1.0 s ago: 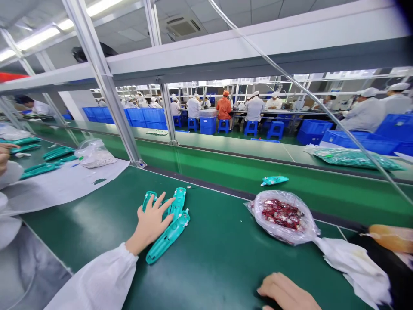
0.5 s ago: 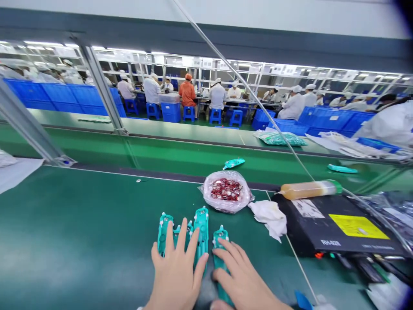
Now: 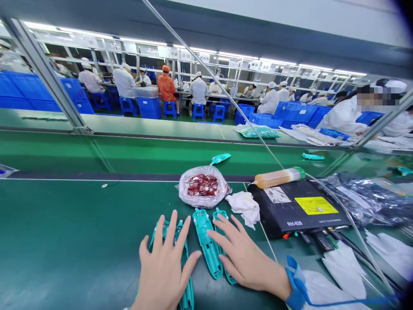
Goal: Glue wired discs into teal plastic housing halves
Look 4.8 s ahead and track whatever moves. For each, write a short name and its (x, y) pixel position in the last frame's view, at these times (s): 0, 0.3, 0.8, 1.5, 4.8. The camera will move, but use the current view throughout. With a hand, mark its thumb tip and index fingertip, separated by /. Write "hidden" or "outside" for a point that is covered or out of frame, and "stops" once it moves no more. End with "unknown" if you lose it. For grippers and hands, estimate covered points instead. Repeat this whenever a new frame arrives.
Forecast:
teal plastic housing half: (225, 244) (221, 228) (246, 232) (236, 224) (212, 217)
teal plastic housing half: (208, 243) (202, 243) (228, 247) (227, 241) (215, 233)
teal plastic housing half: (184, 267) (183, 266) (207, 266) (218, 262) (228, 254)
teal plastic housing half: (159, 243) (163, 263) (185, 273) (201, 280) (232, 281)
left hand: (190, 246)/(189, 220) (176, 280)/(189, 240) (197, 283)/(198, 242) (195, 296)/(202, 235) outside/(230, 253)
right hand: (222, 258)/(206, 235) (202, 297)/(194, 245) (238, 290)/(225, 243) (235, 296)/(212, 254) unknown

